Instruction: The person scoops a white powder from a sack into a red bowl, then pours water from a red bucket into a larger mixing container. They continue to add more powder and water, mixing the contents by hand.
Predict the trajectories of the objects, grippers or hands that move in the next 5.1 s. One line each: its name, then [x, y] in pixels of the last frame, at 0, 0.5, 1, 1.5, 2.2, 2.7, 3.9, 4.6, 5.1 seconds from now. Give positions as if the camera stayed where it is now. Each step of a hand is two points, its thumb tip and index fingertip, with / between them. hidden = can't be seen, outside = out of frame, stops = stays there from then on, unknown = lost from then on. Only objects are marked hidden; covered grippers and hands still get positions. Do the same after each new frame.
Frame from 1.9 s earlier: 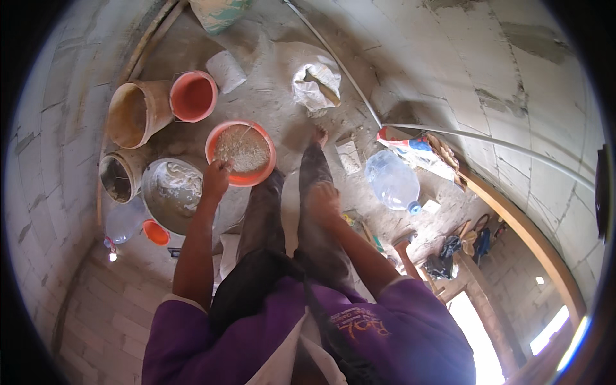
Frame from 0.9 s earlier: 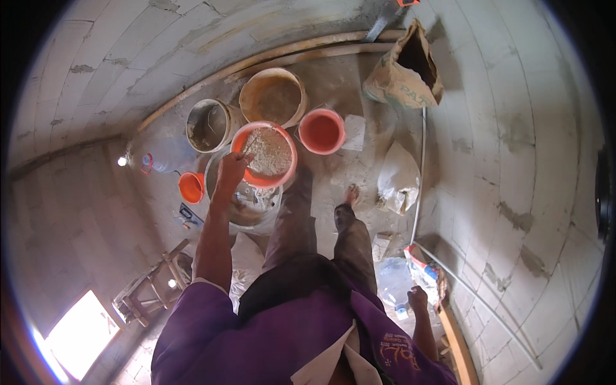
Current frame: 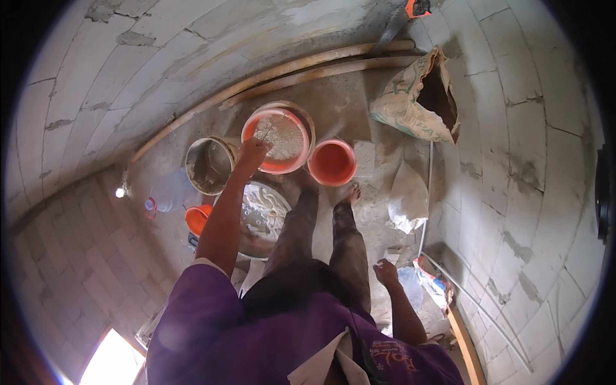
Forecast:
red bucket of powder: [276, 140] [282, 139] [284, 139] [285, 136] [287, 135] [288, 135] [286, 135] hidden hidden
left hand: [271, 145]/[263, 150] [271, 141]/[270, 143] [275, 143]/[276, 144] [280, 138]/[280, 140] [269, 154]/[265, 148] [282, 160]/[284, 162] [280, 155]/[281, 155] [285, 163]/[287, 160] [287, 162]/[290, 162]
right hand: [373, 267]/[378, 263] [349, 240]/[363, 233] [348, 242]/[360, 234] [297, 153]/[298, 146] [285, 135]/[286, 138] [290, 129]/[292, 121] [288, 129]/[288, 124] [284, 133]/[286, 128] [285, 133]/[287, 127]

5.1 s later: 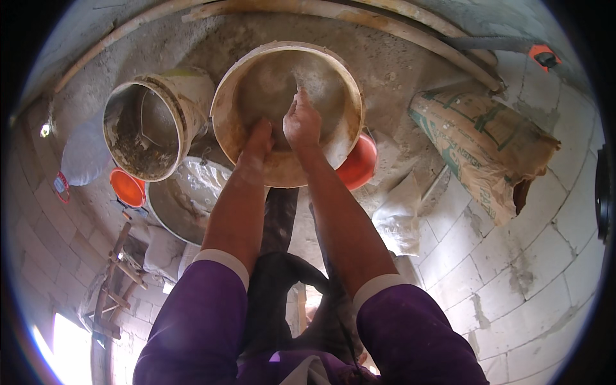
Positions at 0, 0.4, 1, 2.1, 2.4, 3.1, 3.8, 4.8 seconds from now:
red plastic bucket: [358, 162] [358, 162] [358, 162] [358, 162] [358, 162] [358, 162] [358, 162] [339, 160]
left hand: [268, 124]/[272, 124] [278, 112]/[287, 111] [272, 125]/[269, 118] [274, 332]/[273, 327] [257, 340]/[257, 334] [260, 377]/[263, 373] [288, 328]/[272, 312] [305, 304]/[283, 291]
right hand: [295, 99]/[301, 87] [289, 94]/[297, 83] [363, 211]/[375, 197] [394, 308]/[395, 305] [355, 301]/[357, 295] [375, 306]/[375, 300] [374, 292]/[380, 284] [332, 188]/[334, 183]

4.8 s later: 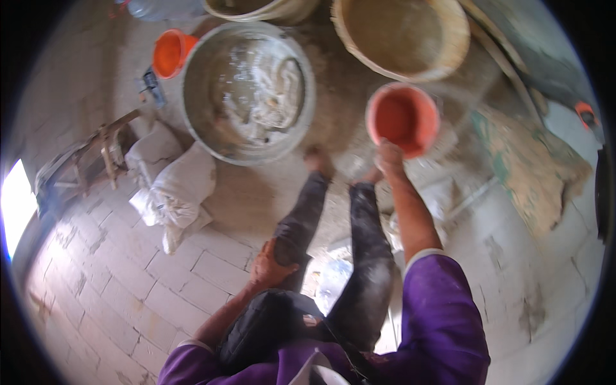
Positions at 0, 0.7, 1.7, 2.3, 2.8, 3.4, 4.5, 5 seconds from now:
red plastic bucket: [402, 119] [402, 223] [462, 165] [474, 177] [451, 207] [425, 215] [381, 159] [383, 154]
white bucket with red interior: hidden [346, 191] [304, 181] [323, 191] [328, 191] [295, 195] [260, 184] [224, 223]
left hand: [295, 266]/[273, 239] [353, 221]/[351, 213] [252, 195]/[255, 188] [268, 199]/[270, 194] [283, 200]/[272, 202] [265, 214]/[256, 219] [218, 209]/[220, 205] [230, 244]/[226, 247]
right hand: [380, 150]/[383, 146] [346, 247]/[356, 238] [506, 175]/[498, 168] [496, 209]/[489, 194] [475, 215]/[471, 210] [407, 223]/[412, 217] [374, 196]/[376, 188] [241, 248]/[258, 221]

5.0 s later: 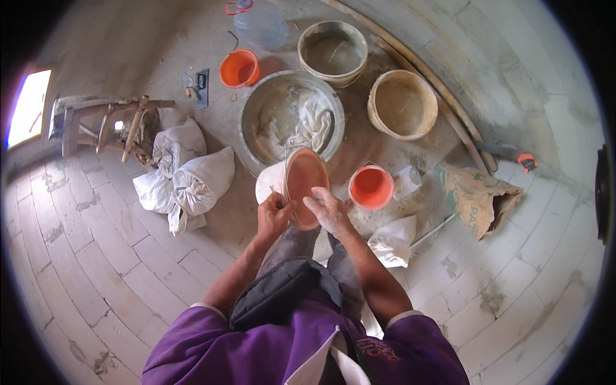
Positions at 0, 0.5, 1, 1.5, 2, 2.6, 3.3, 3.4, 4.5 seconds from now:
white bucket with red interior: [294, 187] [232, 132] [188, 194] [216, 275] hidden hidden hidden hidden [217, 225]
orange plastic bucket: [240, 68] [240, 68] [240, 68] [240, 68] [240, 68] [224, 81] [269, 132] [269, 133] [367, 253]
left hand: [291, 202]/[285, 206] [259, 165]/[261, 161] [206, 195]/[202, 190] [221, 271]/[219, 275] [238, 173]/[241, 180] [243, 133]/[248, 138] [248, 222]/[248, 224] [248, 223]/[247, 225] [195, 224]/[187, 216]
right hand: [308, 200]/[315, 190] [367, 243]/[374, 236] [387, 271]/[391, 272] [338, 187]/[343, 181] [245, 94]/[245, 86] [228, 77]/[233, 75] [306, 115]/[301, 126] [305, 115]/[303, 128] [352, 263]/[357, 257]

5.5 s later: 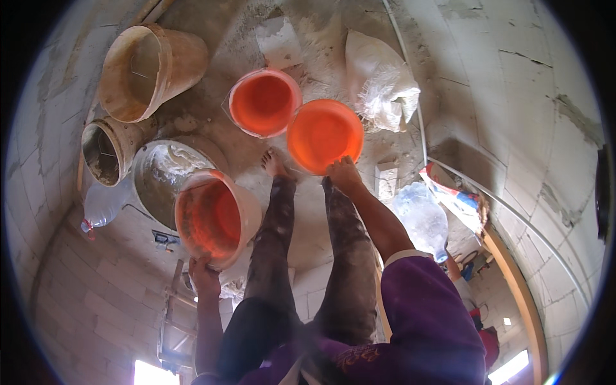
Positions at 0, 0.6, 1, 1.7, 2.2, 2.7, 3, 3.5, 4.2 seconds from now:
white bucket with red interior: [217, 218] [210, 162] [270, 33] [235, 12] outside outside stops
wooden-handled trowel: hidden hidden [404, 111] [396, 108] [402, 132] [412, 155] [412, 184] [403, 176] hidden
left hand: [206, 260]/[201, 249] [202, 208]/[196, 195] [246, 59]/[240, 57] [222, 31]/[221, 30] [225, 23]/[219, 19] [253, 176]/[230, 157] [250, 237]/[229, 212] [246, 220]/[225, 195] [262, 231]/[239, 211]
right hand: [331, 172]/[333, 167] [336, 160]/[338, 159] [399, 124]/[402, 121] [388, 123]/[394, 119] [389, 156]/[396, 154] [384, 191]/[386, 191] [381, 206]/[387, 209] [374, 188]/[376, 195] [394, 112]/[403, 107]

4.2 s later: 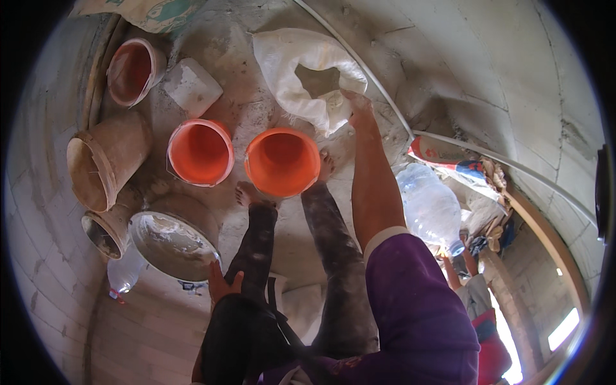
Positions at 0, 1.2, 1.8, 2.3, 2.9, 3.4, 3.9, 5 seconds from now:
white woven sack: [308, 77] [307, 96] [309, 92] [309, 79] [313, 91] [273, 75] [307, 72] [336, 86]
left hand: [241, 275]/[215, 262] [274, 128]/[267, 133] [290, 101]/[288, 92] [227, 106]/[218, 99] [248, 58]/[245, 34] [181, 13]/[173, 14] [257, 151]/[212, 72] [364, 3]/[309, 16]
right hand: [338, 99]/[349, 88] [362, 120]/[365, 107] [328, 121]/[335, 118] [392, 92]/[400, 89] [409, 109]/[405, 87] [335, 107]/[339, 102] [405, 142]/[402, 122] [356, 149]/[371, 118]

